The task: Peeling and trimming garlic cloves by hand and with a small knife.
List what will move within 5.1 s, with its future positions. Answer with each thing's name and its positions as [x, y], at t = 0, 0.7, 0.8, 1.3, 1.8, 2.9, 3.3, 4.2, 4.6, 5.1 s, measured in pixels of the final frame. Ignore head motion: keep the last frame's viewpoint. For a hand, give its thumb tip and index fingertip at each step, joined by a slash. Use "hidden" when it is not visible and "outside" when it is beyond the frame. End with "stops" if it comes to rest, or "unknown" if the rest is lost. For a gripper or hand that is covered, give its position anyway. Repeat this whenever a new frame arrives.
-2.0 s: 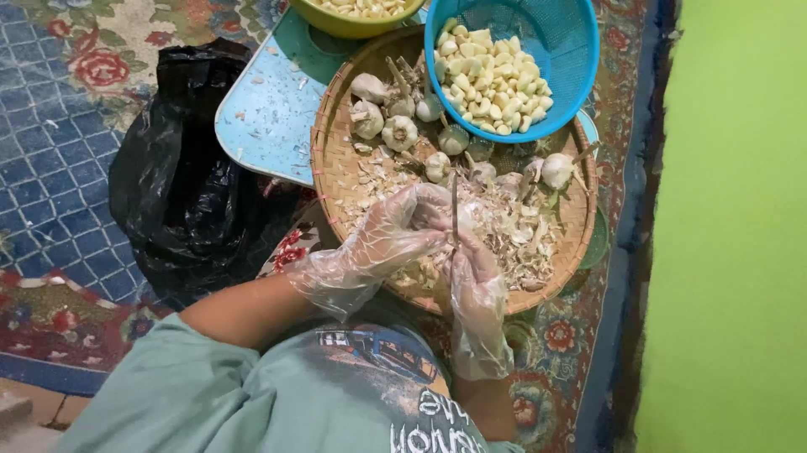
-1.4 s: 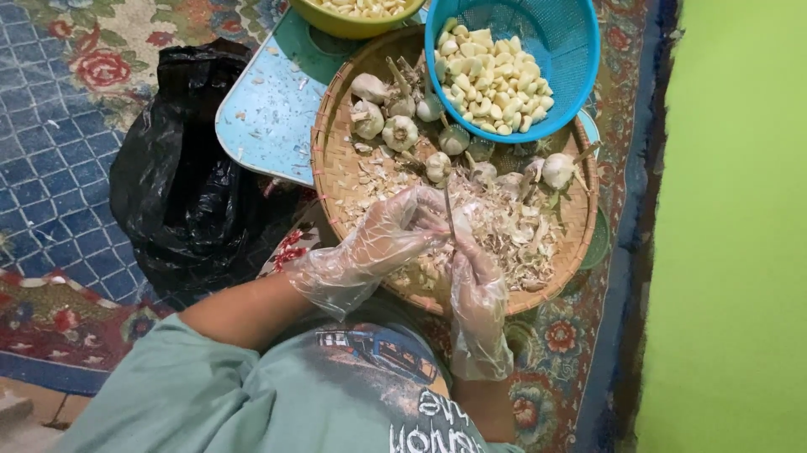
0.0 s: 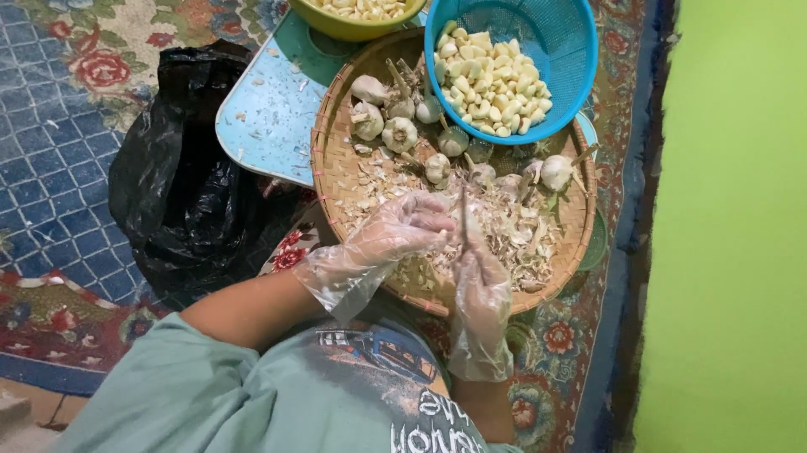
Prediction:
small paring knife: [464, 229] [447, 236] [445, 234] [455, 227] [451, 231] [455, 231] [454, 230] [446, 230] [462, 227] [477, 225]
garlic clove: [453, 224] [448, 241] [446, 241] [451, 234] [448, 236] [449, 231] [446, 233] [444, 236] [454, 231] hidden
left hand: [445, 243]/[442, 209] [462, 245]/[459, 230] [455, 246]/[456, 229] [452, 237]/[455, 229] [457, 238]/[455, 222] [452, 225]/[449, 221] [448, 226]/[443, 227] [452, 231]/[452, 228] [447, 233]/[452, 224] [409, 100]/[405, 103]
right hand: [465, 264]/[460, 237] [466, 268]/[459, 230] [461, 270]/[452, 238] [468, 265]/[455, 237] [468, 265]/[458, 233] [479, 264]/[471, 239] [467, 258]/[463, 220] [460, 265]/[449, 227] [469, 264]/[463, 230] [484, 260]/[489, 232]

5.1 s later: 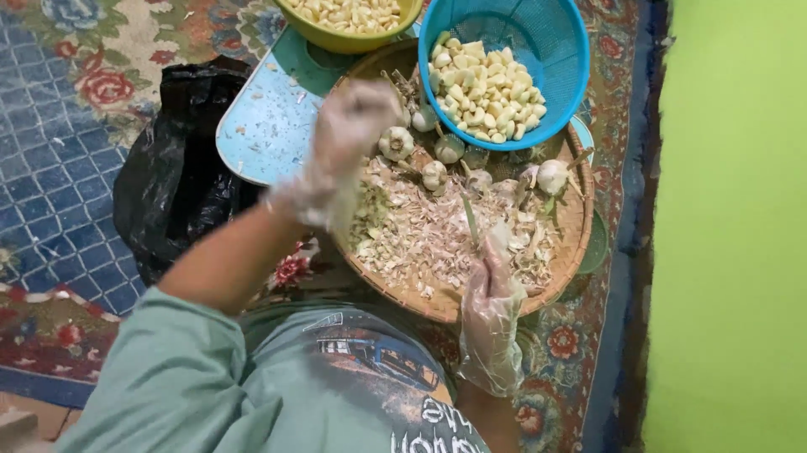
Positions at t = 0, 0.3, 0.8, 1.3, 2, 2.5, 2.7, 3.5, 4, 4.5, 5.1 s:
small paring knife: [473, 229] [465, 224] [453, 220] [452, 227] [438, 237] [452, 237] [450, 234] [433, 224] [473, 234] [455, 239] [456, 225]
garlic clove: hidden hidden hidden hidden [432, 240] [446, 239] [445, 238] [439, 239] [448, 237] stops
left hand: [401, 109]/[398, 112] [375, 58]/[371, 40] [381, 195]/[381, 208] [377, 220]/[378, 224] [435, 248]/[430, 247] [444, 240]/[451, 235] [440, 238]/[447, 233] [439, 240]/[449, 235] [426, 241]/[440, 231] [435, 241]/[444, 229] [439, 239]/[449, 226]
right hand: [481, 264]/[484, 236] [471, 264]/[474, 235] [464, 255]/[465, 236] [461, 256]/[464, 238] [451, 274]/[443, 240] [461, 279]/[451, 256] [457, 269]/[449, 245] [451, 262]/[442, 231] [477, 268]/[475, 233] [464, 268]/[460, 233] [460, 269]/[459, 237]

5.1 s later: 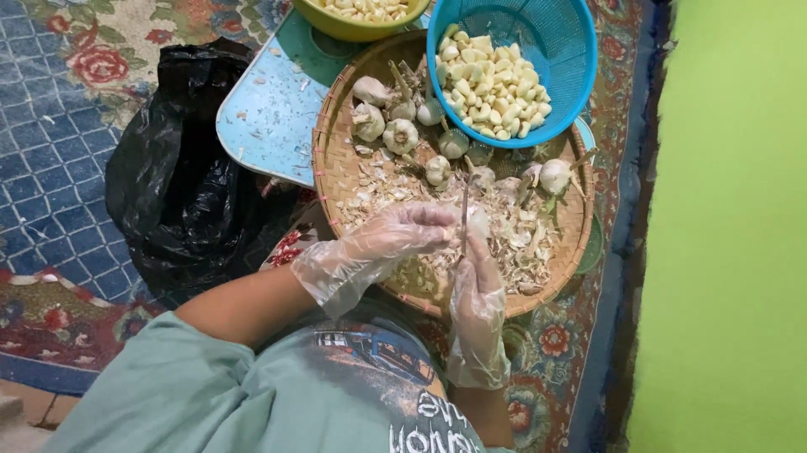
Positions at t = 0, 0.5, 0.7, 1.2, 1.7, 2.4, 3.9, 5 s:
small paring knife: [464, 221] [444, 224] [445, 224] [456, 226] [460, 232] [465, 225] [452, 225] [465, 231]
left hand: [447, 236]/[457, 223] [446, 233]/[456, 216] [447, 231]/[458, 213] [450, 237]/[455, 206] [456, 245]/[460, 207] [451, 240]/[450, 196] [452, 245]/[449, 198] [461, 254]/[454, 229]
right hand: [466, 266]/[466, 234] [455, 264]/[455, 233] [456, 259]/[452, 231] [464, 261]/[456, 232] [461, 265]/[454, 223] [472, 258]/[468, 226] [465, 264]/[455, 241] [474, 274]/[465, 247]

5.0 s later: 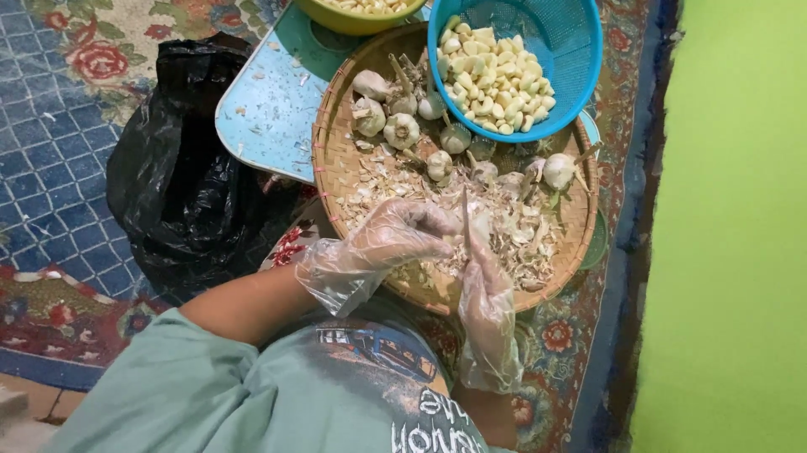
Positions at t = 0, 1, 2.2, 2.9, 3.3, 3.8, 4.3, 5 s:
small paring knife: [467, 228] [475, 220] [470, 227] [456, 230] [457, 226] [503, 219] [469, 224] [477, 220]
left hand: [461, 251]/[455, 226] [466, 245]/[461, 231] [455, 240]/[457, 212] [458, 246]/[456, 214] [459, 241]/[455, 212] [451, 241]/[456, 209] [455, 236]/[456, 200] [460, 234]/[463, 188]
right hand: [475, 270]/[467, 244] [487, 262]/[480, 231] [475, 271]/[464, 245] [476, 269]/[456, 241] [473, 259]/[458, 228] [500, 267]/[496, 238] [477, 265]/[469, 229] [489, 263]/[479, 234]

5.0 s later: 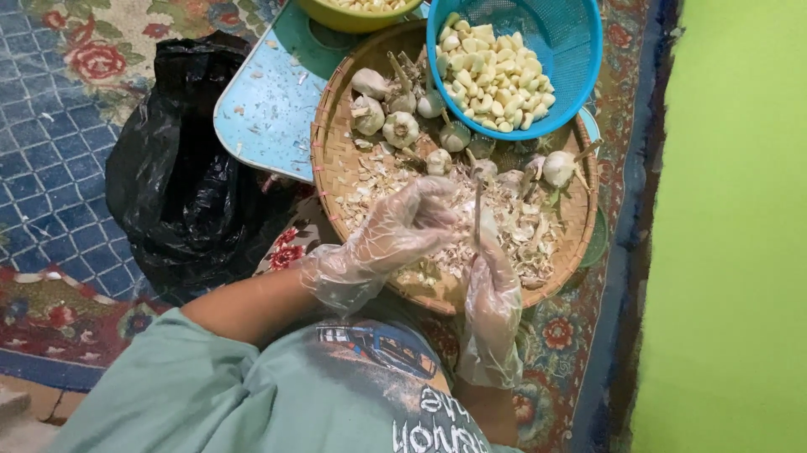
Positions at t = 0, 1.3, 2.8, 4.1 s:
small paring knife: [477, 219] [480, 220] [495, 223] [490, 223]
left hand: [459, 233]/[462, 186] [381, 46]/outside [502, 240]/[497, 238] [325, 195]/[369, 180]
right hand: [488, 262]/[478, 233] [489, 255]/[493, 225] [497, 265]/[506, 234] [483, 257]/[493, 240]

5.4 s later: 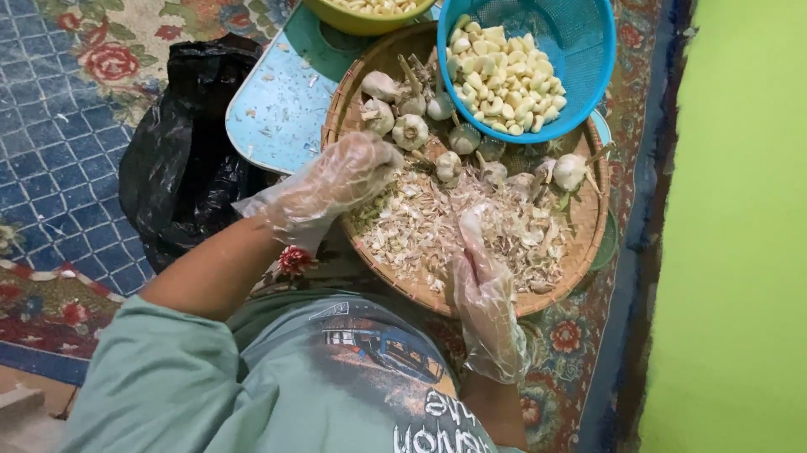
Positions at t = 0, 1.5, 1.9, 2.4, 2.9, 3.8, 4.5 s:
small paring knife: [458, 226] [468, 223] [465, 224] [457, 226] [492, 223] [453, 226] [461, 236]
left hand: [393, 166]/[394, 167] [462, 227]/[459, 232] [461, 229]/[455, 235] [461, 237]/[459, 239] [459, 246]/[472, 232] [472, 235]/[461, 238] [468, 234]/[467, 232]
right hand: [459, 258]/[462, 225] [474, 267]/[469, 236] [475, 268]/[466, 240] [476, 266]/[463, 239] [490, 265]/[490, 239] [465, 266]/[468, 235] [470, 272]/[460, 239]

